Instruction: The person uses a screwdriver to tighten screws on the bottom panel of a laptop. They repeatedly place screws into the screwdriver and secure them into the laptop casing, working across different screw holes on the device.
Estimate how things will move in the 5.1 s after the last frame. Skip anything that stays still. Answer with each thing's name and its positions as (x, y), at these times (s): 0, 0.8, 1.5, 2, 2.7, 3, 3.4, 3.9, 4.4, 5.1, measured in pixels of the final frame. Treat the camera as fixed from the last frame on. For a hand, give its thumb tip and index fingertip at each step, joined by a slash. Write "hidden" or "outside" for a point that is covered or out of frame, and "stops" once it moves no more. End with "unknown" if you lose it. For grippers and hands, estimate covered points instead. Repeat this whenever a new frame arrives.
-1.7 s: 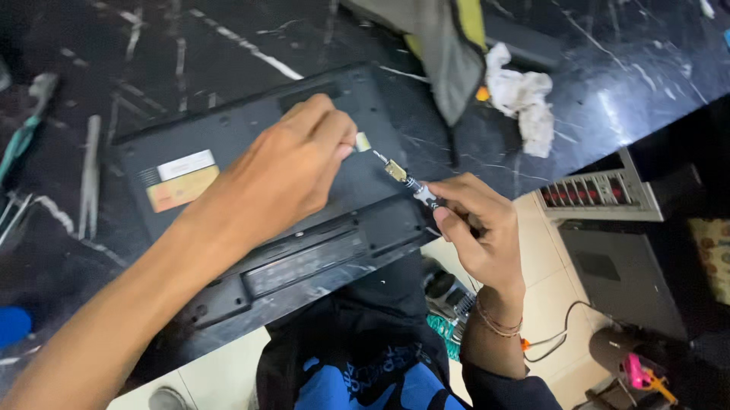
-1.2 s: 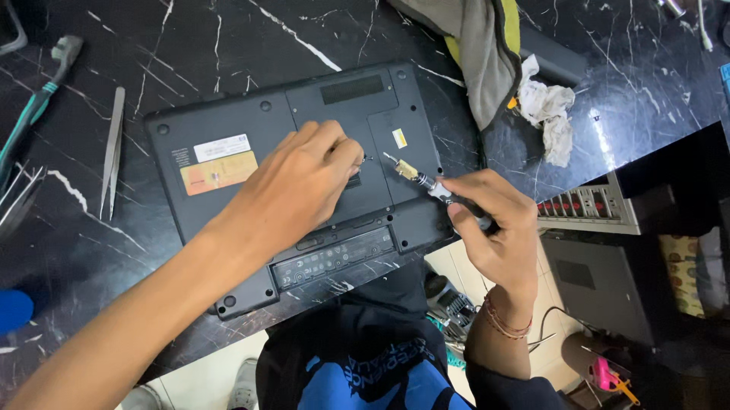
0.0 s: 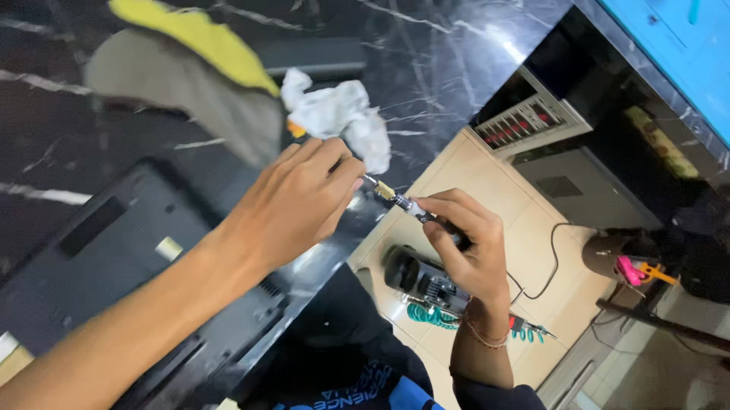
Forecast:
black and grey screwdriver: (413, 208) (449, 179) (441, 189) (433, 202) (350, 256) (270, 296) (216, 327) (180, 359) (176, 361) (174, 366)
crumpled white tissue: (338, 116) (338, 116) (343, 181) (353, 144) (344, 147) stops
left hand: (352, 182)/(345, 187) (383, 126)/(406, 120) (303, 190)/(331, 195) (316, 134)/(330, 129) (263, 240)/(278, 231) (97, 314)/(111, 300) (75, 368)/(70, 354) (31, 391)/(38, 379) (59, 394)/(41, 383) (53, 400)/(57, 367)
right hand: (428, 222)/(412, 206) (454, 186)/(444, 176) (450, 203)/(437, 187) (448, 219)/(435, 203) (365, 266)/(348, 251) (290, 304)/(268, 290) (234, 331)/(217, 315) (196, 359)/(181, 346) (193, 363)/(180, 350) (184, 369)/(181, 351)

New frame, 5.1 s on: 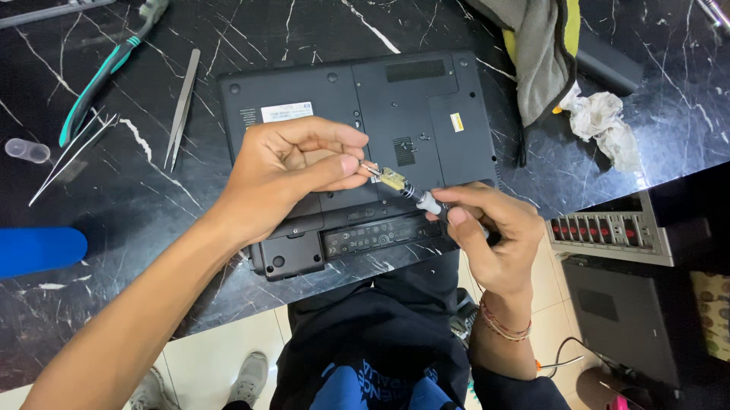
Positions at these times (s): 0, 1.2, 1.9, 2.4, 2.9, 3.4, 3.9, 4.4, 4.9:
black and grey screwdriver: (430, 203) (437, 205) (439, 206) (440, 207) (442, 209) (440, 205) (445, 209) stops
left hand: (356, 167)/(365, 145) (360, 168)/(373, 155) (363, 175)/(375, 167) (364, 172)/(377, 159) (364, 176)/(377, 162) (369, 173)/(377, 153) (366, 170)/(376, 159) (367, 170)/(376, 161) (369, 180)/(382, 170)
right hand: (451, 207)/(437, 196) (463, 202)/(443, 196) (456, 209)/(451, 200) (457, 209)/(453, 202) (465, 205)/(450, 202) (456, 207)/(447, 199) (461, 211)/(460, 204) (460, 213)/(460, 207) (462, 214)/(454, 208)

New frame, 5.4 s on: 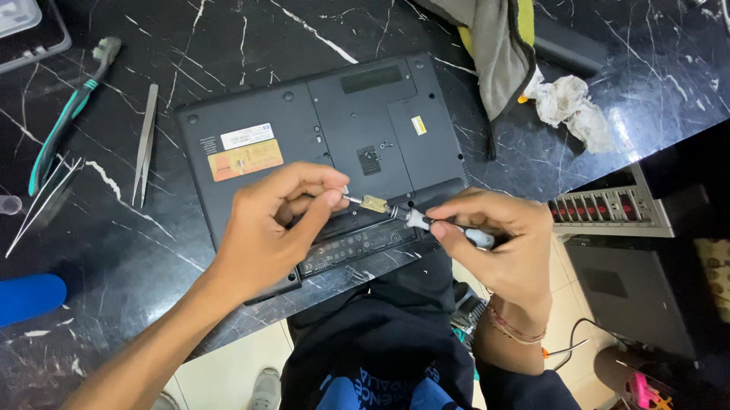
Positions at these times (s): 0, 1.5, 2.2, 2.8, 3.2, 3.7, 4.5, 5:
black and grey screwdriver: (419, 220) (413, 222) (418, 224) (419, 223) (436, 194) (442, 175) (438, 196) (434, 198)
left hand: (332, 199)/(343, 186) (334, 199)/(337, 183) (339, 203)/(343, 193) (340, 202)/(347, 192) (332, 164)/(344, 157) (345, 153)/(354, 137) (355, 164)/(356, 157) (356, 156)/(366, 136)
right hand: (430, 223)/(432, 218) (428, 223)/(421, 219) (433, 221)/(427, 219) (432, 223)/(434, 217) (449, 194)/(453, 187) (455, 176)/(459, 170) (451, 197)/(455, 192) (449, 201)/(455, 199)

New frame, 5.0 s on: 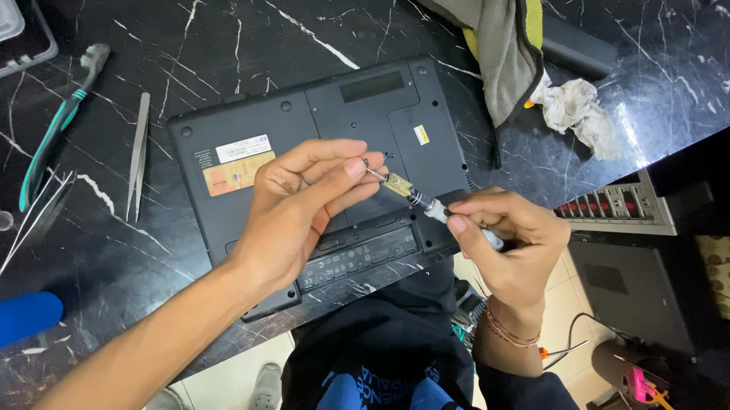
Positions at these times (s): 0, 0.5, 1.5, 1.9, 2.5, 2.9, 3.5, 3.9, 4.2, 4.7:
black and grey screwdriver: (437, 211) (442, 213) (433, 216) (434, 215) (479, 216) (558, 204) (597, 181) (589, 179) (585, 170) (587, 166)
tiny screw: (366, 165) (372, 172) (373, 179) (374, 179) (425, 184) hidden hidden hidden hidden hidden
left hand: (357, 171)/(367, 149) (362, 178)/(372, 155) (363, 184)/(366, 164) (368, 183)/(370, 168) (421, 178)/(425, 171) (480, 178)/(483, 142) (495, 168)/(504, 166) (493, 147)/(502, 168) (511, 132)/(517, 164) (528, 123)/(524, 157)
right hand: (453, 214)/(459, 211) (456, 217)/(460, 213) (450, 219)/(452, 214) (450, 216)/(449, 212) (497, 233)/(497, 217) (584, 210)/(625, 194) (612, 178)/(646, 140) (583, 194)/(642, 139) (582, 199)/(656, 120) (582, 194)/(655, 115)

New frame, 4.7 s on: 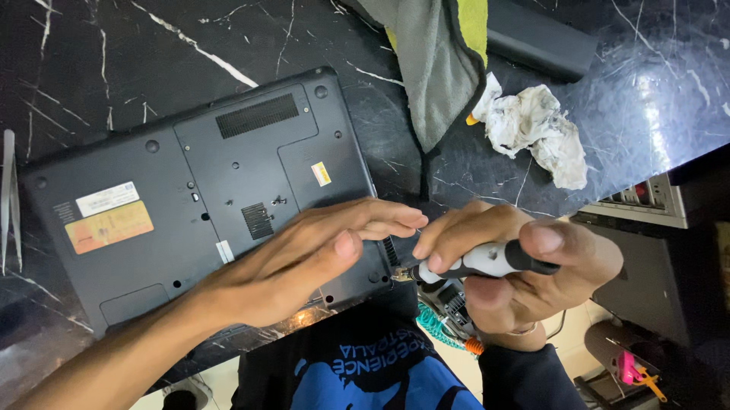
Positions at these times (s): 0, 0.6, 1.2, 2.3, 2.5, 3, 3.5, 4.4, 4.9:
black and grey screwdriver: (470, 261) (430, 293) (394, 354) (416, 334) (403, 335) (407, 331) (420, 332) (416, 327) (401, 343)
left hand: (353, 238)/(420, 222) (328, 274)/(419, 237) (400, 350)/(397, 298) (330, 311)/(394, 247) (333, 298)/(387, 237) (335, 290)/(385, 232) (337, 293)/(389, 238) (339, 288)/(387, 236) (341, 286)/(385, 235)
right hand: (481, 277)/(534, 228) (424, 315)/(461, 276) (396, 345)/(405, 377) (388, 339)/(446, 351) (395, 336)/(415, 354) (389, 336)/(423, 346) (383, 336)/(445, 357) (387, 328)/(436, 343) (404, 342)/(406, 370)

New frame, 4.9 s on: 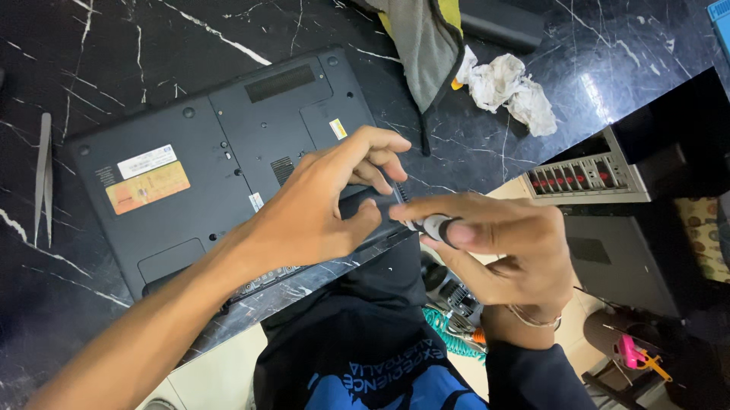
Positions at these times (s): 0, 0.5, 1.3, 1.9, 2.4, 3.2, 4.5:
black and grey screwdriver: (433, 227) (439, 223) (442, 217) (436, 223) (438, 212) (471, 199) (449, 233)
right hand: (432, 243)/(445, 224) (427, 243)/(462, 224) (432, 239)/(465, 218) (437, 241)/(453, 226) (415, 251)/(455, 214) (420, 219)/(521, 182) (428, 262)/(422, 214)

